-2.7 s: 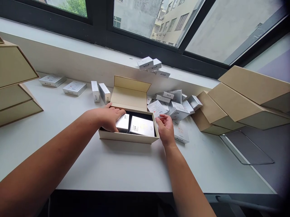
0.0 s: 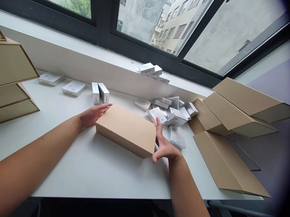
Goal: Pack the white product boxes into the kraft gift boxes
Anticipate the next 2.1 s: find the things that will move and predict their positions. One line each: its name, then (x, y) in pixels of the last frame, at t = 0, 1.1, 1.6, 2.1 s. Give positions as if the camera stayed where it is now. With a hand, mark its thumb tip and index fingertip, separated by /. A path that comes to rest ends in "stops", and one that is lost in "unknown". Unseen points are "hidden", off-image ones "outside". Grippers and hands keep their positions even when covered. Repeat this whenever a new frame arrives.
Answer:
kraft gift box with hinged lid: (127, 130) (163, 22) (77, 49) (3, 71)
left hand: (113, 106)/(118, 106) (115, 114)/(117, 111) unknown
right hand: (151, 162)/(159, 118) (233, 53)/(207, 30) unknown

